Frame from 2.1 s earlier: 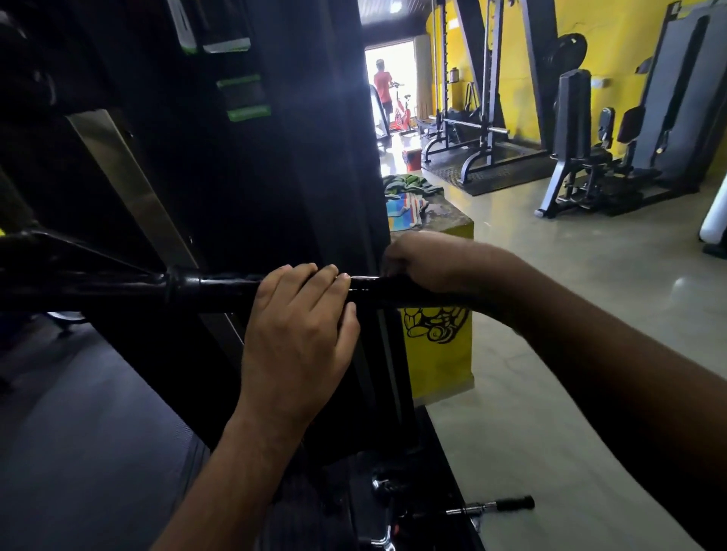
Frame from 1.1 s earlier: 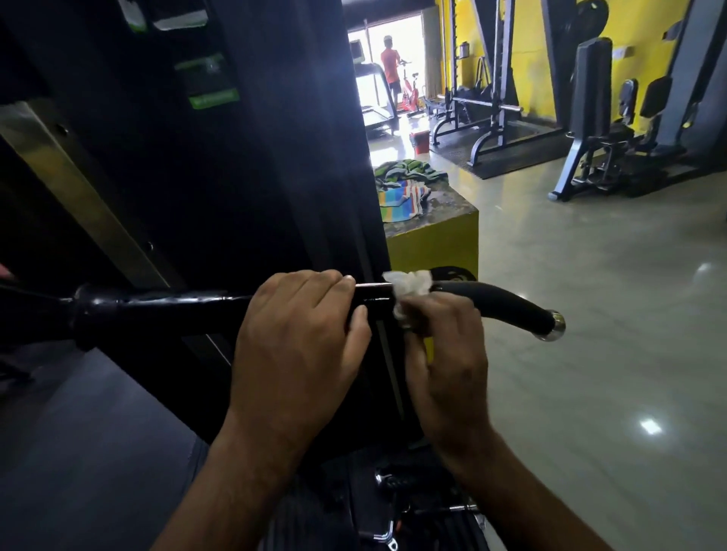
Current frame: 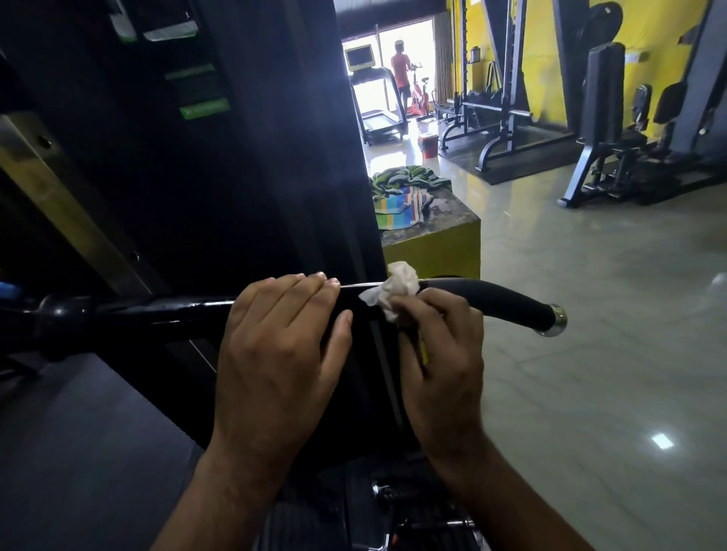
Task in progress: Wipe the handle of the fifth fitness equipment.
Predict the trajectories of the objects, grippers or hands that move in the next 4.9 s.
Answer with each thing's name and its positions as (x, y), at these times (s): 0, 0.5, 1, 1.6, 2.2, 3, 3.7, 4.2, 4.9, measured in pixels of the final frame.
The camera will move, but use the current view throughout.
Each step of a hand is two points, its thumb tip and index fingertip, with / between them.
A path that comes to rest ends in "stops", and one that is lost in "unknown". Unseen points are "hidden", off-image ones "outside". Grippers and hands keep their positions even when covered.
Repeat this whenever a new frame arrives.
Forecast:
crumpled white wipe: (393, 287) (386, 296) (371, 302) (400, 312) (435, 325) (460, 359) (426, 322) (449, 354) (459, 354)
long black curved pulldown bar: (210, 318) (199, 331) (196, 336) (219, 345) (252, 342) (282, 341) (285, 351) (274, 373) (302, 374)
left hand: (337, 310)/(325, 281) (328, 317)/(320, 298) (318, 330)/(310, 311) (356, 345)/(345, 323) (395, 340)/(383, 315) (401, 337)/(390, 309) (414, 354)/(403, 328) (406, 377)/(397, 359) (439, 376)/(428, 357)
right hand: (412, 318)/(407, 293) (397, 327)/(392, 306) (374, 299)/(358, 306) (399, 319)/(380, 320) (432, 364)/(430, 333) (460, 359)/(465, 353) (443, 312)/(424, 309) (435, 348)/(425, 360) (481, 351)/(444, 342)

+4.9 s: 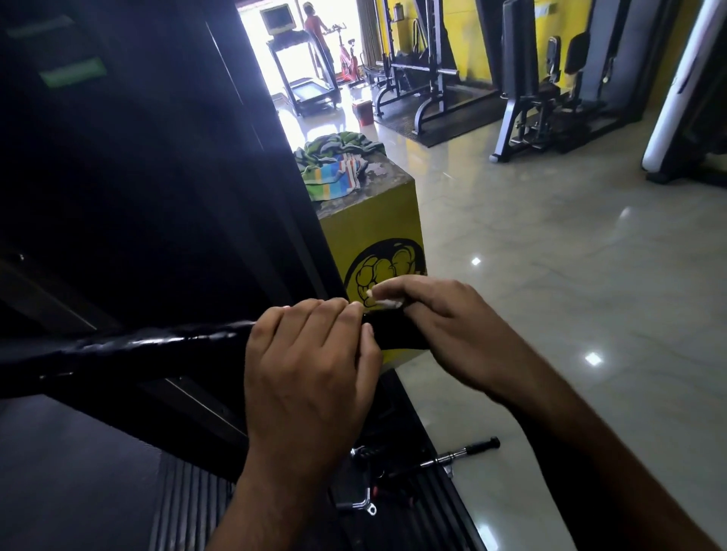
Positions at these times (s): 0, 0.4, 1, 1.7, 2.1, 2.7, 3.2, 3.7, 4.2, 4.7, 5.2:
crumpled white wipe: (384, 301) (422, 289) (445, 349) (428, 327) (462, 300) (401, 284) (364, 308) (412, 308) (425, 340) (413, 332) (442, 304)
long black curved pulldown bar: (222, 345) (236, 339) (247, 336) (249, 319) (265, 309) (257, 320) (233, 353) (247, 344) (268, 327) (266, 320) (272, 328)
left hand: (362, 323)/(352, 308) (374, 320)/(366, 300) (373, 327)/(363, 306) (370, 314)/(364, 286) (386, 314)/(377, 279) (387, 317)/(372, 292) (365, 346)/(354, 322) (372, 333)/(361, 315) (381, 323)/(366, 300) (372, 316)/(365, 291) (382, 324)/(374, 301)
right hand: (403, 295)/(370, 293) (436, 307)/(420, 279) (429, 347)/(429, 340) (419, 324)/(422, 320) (478, 286)/(487, 268) (426, 299)/(412, 281) (383, 305)/(372, 310) (419, 316)/(409, 310) (407, 336)/(404, 325) (405, 327)/(400, 312) (436, 311)/(432, 309)

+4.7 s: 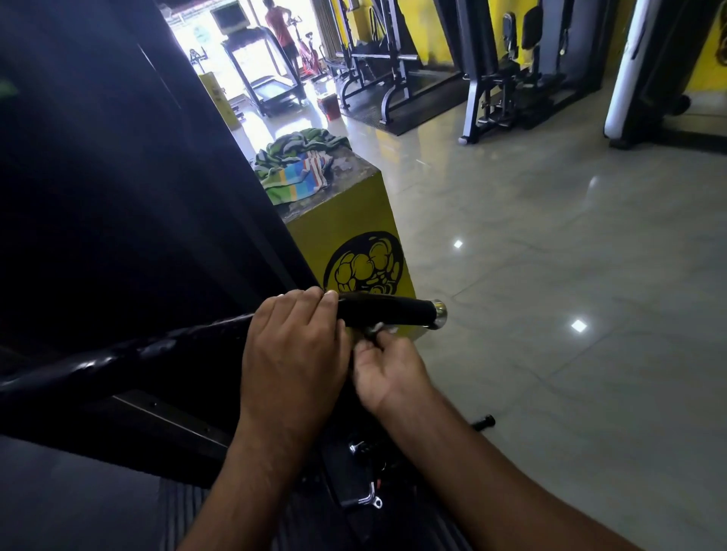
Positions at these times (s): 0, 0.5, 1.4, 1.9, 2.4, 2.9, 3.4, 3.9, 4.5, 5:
crumpled white wipe: (383, 329) (405, 299) (354, 317) (381, 316) (425, 344) (376, 356) (433, 321) (375, 310) (381, 324) (405, 357)
long black curved pulldown bar: (219, 340) (225, 348) (212, 371) (228, 369) (232, 366) (228, 356) (235, 348) (225, 361) (235, 364) (252, 353)
left hand: (333, 321)/(323, 296) (343, 328)/(333, 306) (342, 345)/(331, 324) (359, 342)/(344, 321) (355, 341)/(344, 326) (345, 339)/(335, 317) (352, 324)/(341, 305) (340, 335)/(332, 320) (346, 334)/(339, 324) (358, 322)/(349, 309)
right hand: (374, 326)/(367, 311) (399, 307)/(396, 305) (357, 314)/(347, 321) (386, 310)/(379, 318) (412, 345)/(413, 340) (377, 349)/(376, 336) (419, 322)/(419, 321) (381, 314)/(375, 321) (391, 326)/(388, 337) (414, 352)/(408, 344)

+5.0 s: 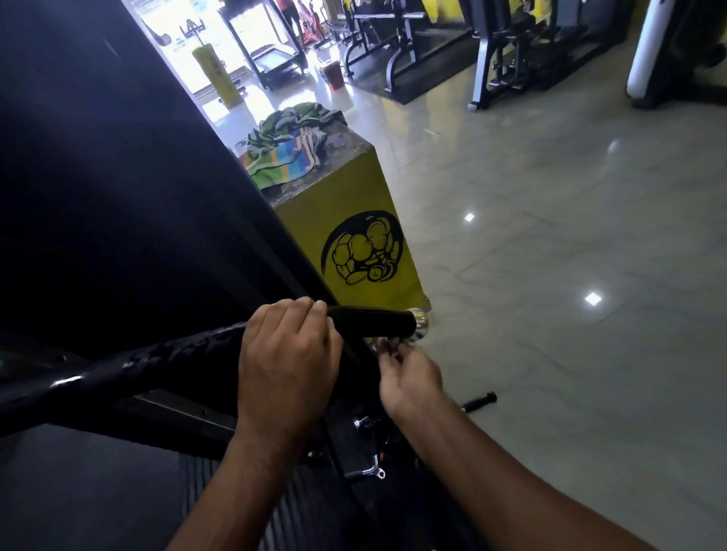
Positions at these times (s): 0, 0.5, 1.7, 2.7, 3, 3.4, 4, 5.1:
crumpled white wipe: (386, 344) (386, 309) hidden hidden hidden hidden hidden hidden
long black curved pulldown bar: (212, 350) (200, 321) hidden hidden hidden hidden hidden hidden
right hand: (395, 340)/(389, 331) (383, 310)/(380, 307) unknown

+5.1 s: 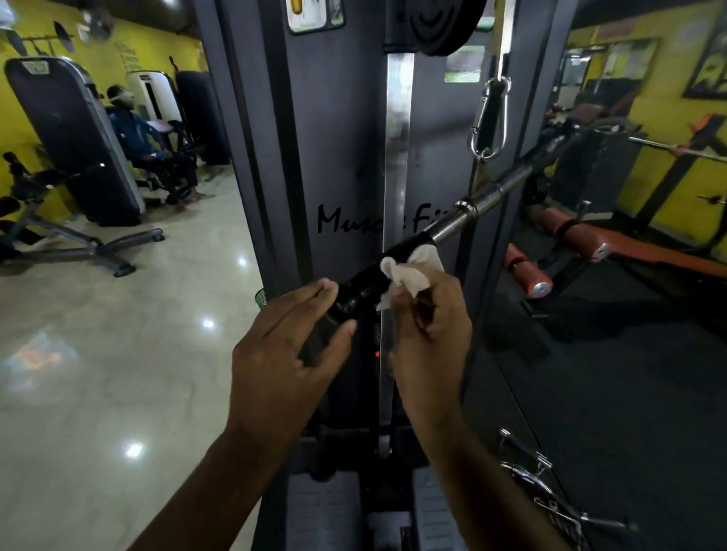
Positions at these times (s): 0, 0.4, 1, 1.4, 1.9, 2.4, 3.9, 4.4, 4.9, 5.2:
crumpled white wipe: (409, 273) (392, 273) (354, 264) (373, 252) (426, 280) (395, 294) (551, 206) (521, 186) (505, 195) (531, 203)
short straight metal bar with black grips: (477, 204) (471, 204) (474, 202) (484, 200) (479, 202) (481, 204) (450, 213) (394, 223) (385, 223) (387, 225)
left hand: (345, 318)/(325, 282) (336, 321)/(318, 280) (353, 331)/(333, 288) (367, 327)/(349, 285) (358, 312)/(341, 272) (344, 309)/(330, 267) (488, 238)/(497, 208) (493, 209)/(479, 199) (488, 218)/(479, 209) (489, 219)/(480, 209)
right hand: (409, 274)/(414, 265) (373, 291)/(371, 283) (362, 263)/(365, 283) (391, 247)/(390, 264) (410, 272)/(405, 259) (374, 290)/(367, 273) (552, 229)/(556, 206) (539, 188)/(520, 179) (528, 214)/(504, 204) (544, 206)/(523, 201)

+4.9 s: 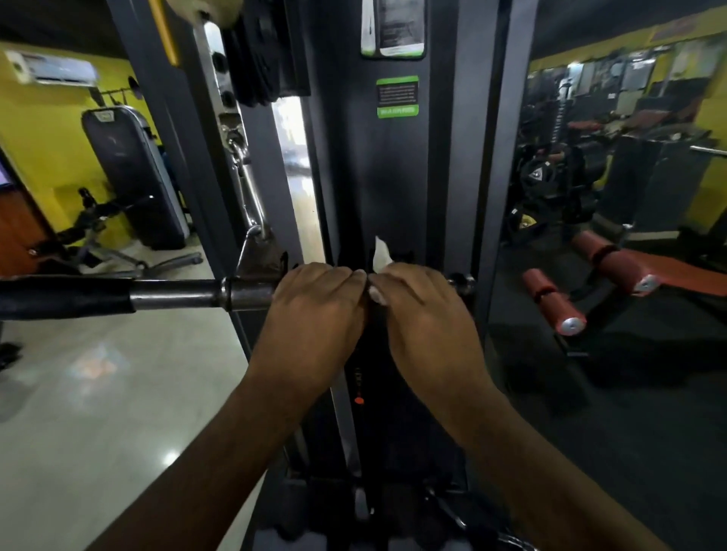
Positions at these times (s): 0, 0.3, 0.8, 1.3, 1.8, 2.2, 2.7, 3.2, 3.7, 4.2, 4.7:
crumpled white wipe: (381, 264) (432, 269) (439, 294) (383, 289) (385, 256) (436, 258) (460, 292) (395, 297) (388, 271) (438, 297) (340, 462)
short straight metal bar with black grips: (252, 293) (253, 295) (256, 295) (253, 294) (252, 293) (258, 290) (262, 292) (259, 292) (253, 291) (250, 293) (263, 309)
left hand: (358, 294)/(356, 280) (358, 295)/(357, 279) (360, 291)/(360, 270) (350, 308)/(349, 280) (354, 296)/(358, 279) (365, 292)/(367, 277) (359, 296)/(363, 273) (358, 304)/(364, 272) (351, 315)/(356, 289) (339, 321)/(346, 298) (260, 485)/(274, 455)
right hand: (405, 290)/(388, 273) (445, 274)/(425, 266) (438, 288)/(450, 282) (368, 307)/(364, 300) (390, 261)/(396, 277) (457, 257)/(457, 274) (452, 289)/(455, 276) (379, 297)/(375, 293) (402, 286)/(397, 266) (435, 311)/(435, 301) (363, 431)/(346, 426)

